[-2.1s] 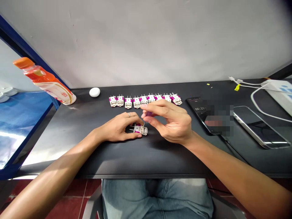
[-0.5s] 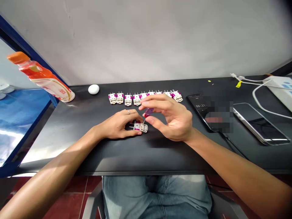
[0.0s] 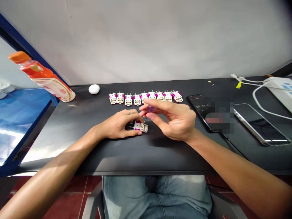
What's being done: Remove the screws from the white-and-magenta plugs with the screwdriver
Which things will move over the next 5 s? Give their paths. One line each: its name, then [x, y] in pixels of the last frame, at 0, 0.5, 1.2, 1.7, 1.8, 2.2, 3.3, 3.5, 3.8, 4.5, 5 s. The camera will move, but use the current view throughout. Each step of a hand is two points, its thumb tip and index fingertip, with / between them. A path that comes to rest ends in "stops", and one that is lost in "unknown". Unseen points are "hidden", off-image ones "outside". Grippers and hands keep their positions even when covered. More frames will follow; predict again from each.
purple-and-red screwdriver: [149, 112] [149, 112] [153, 111] [155, 109] [154, 108] [151, 113] [149, 118] [148, 118] [143, 119] [148, 113] [149, 114]
small metal screw: hidden hidden hidden [142, 116] [141, 115] [134, 111] stops
left hand: [143, 134]/[143, 124] [143, 134]/[143, 124] [143, 134]/[144, 123] [142, 119]/[141, 119] [141, 117]/[140, 118] [129, 104]/[132, 101] [139, 132]/[134, 124] [139, 132]/[132, 125] [139, 132]/[132, 126] [135, 132]/[130, 123] [127, 110]/[127, 110]
right hand: [147, 115]/[144, 100] [148, 113]/[146, 98] [151, 112]/[150, 100] [153, 109]/[151, 101] [153, 109]/[152, 102] [151, 113]/[151, 103] [144, 119]/[143, 112] [143, 119]/[141, 111] [140, 120]/[135, 115] [148, 117]/[139, 104] [151, 114]/[142, 107]

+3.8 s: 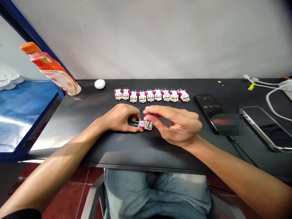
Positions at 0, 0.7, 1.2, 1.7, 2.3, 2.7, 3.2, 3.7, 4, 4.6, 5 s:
purple-and-red screwdriver: [150, 116] [156, 110] [157, 111] [154, 113] [153, 114] [154, 111] [153, 114] [155, 111] [154, 112] [155, 116] [155, 111]
left hand: [143, 129]/[136, 122] [139, 129]/[134, 120] [132, 107]/[132, 107] [136, 105]/[135, 108] [140, 113]/[136, 113] [145, 130]/[147, 120] [143, 129]/[146, 121] stops
right hand: [146, 116]/[143, 110] [155, 114]/[148, 100] [157, 112]/[150, 103] [149, 115]/[146, 104] [153, 114]/[150, 101] [154, 112]/[147, 99] [150, 117]/[145, 108] [154, 115]/[146, 100] [154, 115]/[149, 99] [151, 118]/[146, 109] [153, 115]/[148, 102]

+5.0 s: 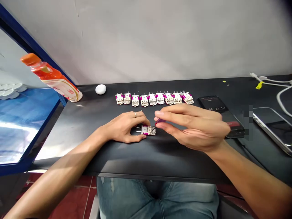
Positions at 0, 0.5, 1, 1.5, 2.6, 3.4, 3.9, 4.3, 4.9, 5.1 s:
purple-and-red screwdriver: [158, 121] [157, 125] [156, 132] [156, 126] [155, 124] [156, 126] [156, 125] [156, 123] [156, 123] [161, 122]
left hand: [145, 136]/[149, 127] [145, 136]/[148, 128] [146, 137]/[150, 128] [148, 137]/[151, 131] [148, 137]/[152, 132] [148, 137]/[151, 132] [148, 137]/[152, 132] [150, 137]/[150, 130] [150, 137]/[147, 133] [152, 136]/[149, 133]
right hand: [156, 123]/[151, 114] [158, 126]/[148, 116] [154, 133]/[148, 128] [157, 126]/[149, 117] [156, 126]/[150, 117] [155, 126]/[149, 115] [156, 126]/[151, 115] [157, 124]/[147, 112] [158, 126]/[150, 110] [161, 125]/[154, 111]

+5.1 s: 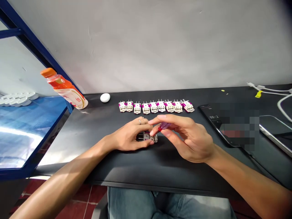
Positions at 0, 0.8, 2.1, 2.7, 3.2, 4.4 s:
purple-and-red screwdriver: [162, 127] [169, 119] [162, 124] [161, 124] [163, 121] [157, 127]
white-and-magenta plug: [151, 137] [150, 138] [114, 111] stops
white-and-magenta plug: [122, 106] [122, 106] [122, 106] [122, 106] [122, 105] [150, 140]
left hand: [154, 143]/[151, 140] [145, 125]/[143, 121] [116, 116]/[118, 106] [123, 113]/[122, 100] [127, 111]/[125, 99] [157, 149]/[150, 136]
right hand: [163, 131]/[155, 117] [168, 123]/[169, 107] [162, 127]/[157, 114] [161, 128]/[155, 116] [165, 124]/[160, 111] [152, 128]/[151, 118]

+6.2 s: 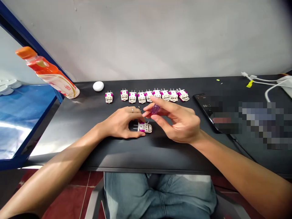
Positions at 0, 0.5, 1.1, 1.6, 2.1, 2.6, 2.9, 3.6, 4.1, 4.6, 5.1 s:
right hand: [153, 116]/[150, 97] [152, 119]/[148, 102] [155, 117]/[150, 98] [151, 121]/[149, 106] [152, 120]/[148, 105] [155, 116]/[150, 98] [154, 116]/[149, 99] [153, 117]/[149, 99] [152, 118]/[150, 99] [150, 119]/[148, 102] [155, 116]/[152, 96]

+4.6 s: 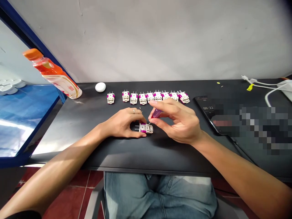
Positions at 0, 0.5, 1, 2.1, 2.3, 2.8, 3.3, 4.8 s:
purple-and-red screwdriver: [155, 114] [156, 112] [154, 117] [158, 112] [162, 110] [164, 107] [159, 116] [155, 117]
small metal screw: hidden hidden hidden hidden [147, 121] [139, 108] hidden hidden
left hand: [147, 137]/[144, 126] [147, 136]/[145, 126] [147, 136]/[145, 126] [148, 139]/[146, 125] [149, 126]/[147, 122] [136, 110]/[140, 105] [144, 129]/[143, 120] [142, 132]/[139, 125]
right hand: [152, 120]/[150, 104] [156, 117]/[154, 98] [153, 119]/[150, 110] [159, 116]/[162, 99] [161, 114]/[170, 97] [162, 111]/[171, 93] [157, 121]/[159, 104] [154, 122]/[153, 104]

